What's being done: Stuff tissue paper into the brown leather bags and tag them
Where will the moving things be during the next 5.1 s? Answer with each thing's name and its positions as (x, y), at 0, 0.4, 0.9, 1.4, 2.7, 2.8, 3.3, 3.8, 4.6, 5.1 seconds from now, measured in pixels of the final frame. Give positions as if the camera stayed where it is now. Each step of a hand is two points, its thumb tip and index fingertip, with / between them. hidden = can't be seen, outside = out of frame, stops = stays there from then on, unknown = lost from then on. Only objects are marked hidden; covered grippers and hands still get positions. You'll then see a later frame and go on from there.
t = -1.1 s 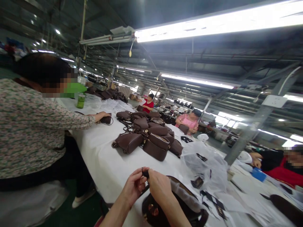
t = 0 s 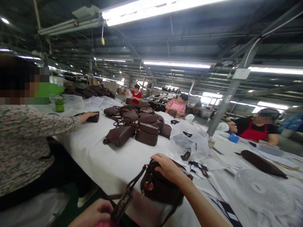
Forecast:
brown leather bag: (163, 185) (163, 186) (166, 185) (170, 183) (159, 172) (159, 176) (159, 173) (158, 175) (157, 182) (159, 181)
black hang tag: (122, 206) (122, 206) (122, 206) hidden hidden hidden hidden hidden (130, 194) (134, 194)
left hand: (109, 214)/(114, 211) (142, 177)/(147, 171) (128, 176)/(132, 171) (144, 166)/(147, 147) (144, 127)/(142, 132) (157, 131)/(153, 136) (149, 138)/(142, 141) (138, 128)/(137, 136) (156, 152)/(156, 147) (159, 151)/(164, 136)
right hand: (158, 168)/(150, 161) (159, 169)/(151, 162) (160, 167)/(153, 160) (124, 212)/(126, 182) unknown

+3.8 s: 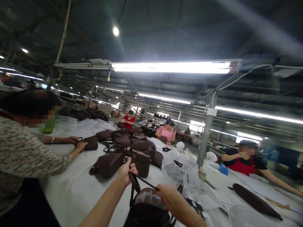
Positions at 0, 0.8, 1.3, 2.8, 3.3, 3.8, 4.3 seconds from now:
brown leather bag: (149, 211) (149, 218) (151, 217) (152, 213) (150, 214) (152, 220) (148, 219)
white tissue paper strip: hidden outside outside outside outside (177, 211) (183, 202)
left hand: (132, 155)/(131, 164) (148, 181)/(148, 176) (151, 181)/(156, 164) (155, 181)/(150, 182) (150, 179)/(146, 180) (154, 180)/(147, 184) (153, 181)/(147, 184)
right hand: (159, 192)/(158, 198) (169, 173)/(164, 175) (153, 178)/(152, 161) outside outside (180, 218)/outside (184, 213)/(180, 219)

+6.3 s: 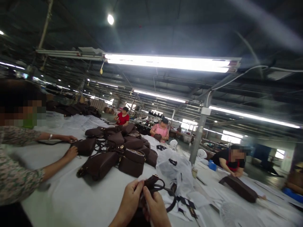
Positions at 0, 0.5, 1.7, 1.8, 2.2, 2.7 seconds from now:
brown leather bag: (147, 209) (144, 224) outside outside outside outside
white tissue paper strip: hidden (151, 203) (154, 199) (154, 199) (153, 195) (155, 186)
left hand: (145, 181)/(148, 188) (146, 185)/(145, 199) (148, 201)/(155, 199) (148, 201)/(154, 202) (147, 198)/(149, 199) (151, 199)/(150, 201)

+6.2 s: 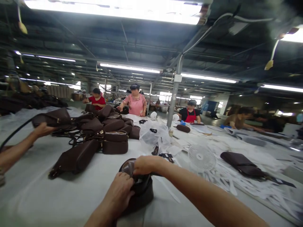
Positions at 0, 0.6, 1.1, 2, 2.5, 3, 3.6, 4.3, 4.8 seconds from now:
brown leather bag: (136, 189) (140, 190) (137, 188) (133, 190) (131, 190) (131, 188) (132, 188) (132, 187) (128, 203)
black hang tag: hidden hidden (109, 219) (109, 219) (109, 219) (109, 219) (104, 215) (104, 209) (97, 217)
left hand: (132, 193)/(133, 192) (138, 171)/(140, 167) (131, 164)/(133, 167) (124, 165)/(123, 166) (118, 163)/(116, 160) (119, 163)/(121, 160) (141, 183)/(143, 172) (136, 179)/(140, 178) (142, 198)/(143, 200)
right hand: (138, 175)/(141, 172) (138, 166)/(137, 164) (145, 171)/(143, 170) (137, 173)/(136, 169) (130, 171)/(128, 171) (132, 168)/(129, 167) (134, 164)/(134, 161) (147, 180)/(143, 176) (145, 202)/(143, 194)

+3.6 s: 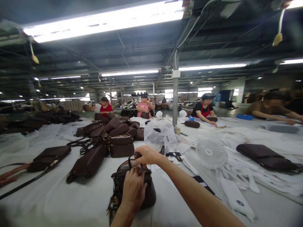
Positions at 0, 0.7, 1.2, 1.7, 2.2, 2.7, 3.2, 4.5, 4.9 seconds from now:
brown leather bag: (135, 187) (135, 187) (132, 202) (139, 204) (145, 214) (142, 199) (156, 212) (167, 202) (162, 207)
black hang tag: (112, 214) (113, 209) (107, 216) (112, 216) (111, 223) (122, 223) (125, 218) outside outside
left hand: (144, 182)/(145, 172) (139, 179)/(144, 178) (145, 197)/(146, 199) unknown
right hand: (134, 165)/(135, 162) (150, 180)/(146, 176) (148, 201)/(147, 193) (143, 215)/(144, 201) (148, 207)/(152, 201) unknown

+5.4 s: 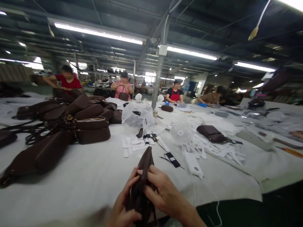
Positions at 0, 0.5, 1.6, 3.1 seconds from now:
left hand: (139, 219)/(139, 179) (139, 213)/(139, 185) (140, 186)/(144, 177) (147, 185)/(150, 182)
right hand: (146, 184)/(138, 180) (144, 179)/(147, 181) (146, 179)/(142, 178) (150, 176)/(149, 177)

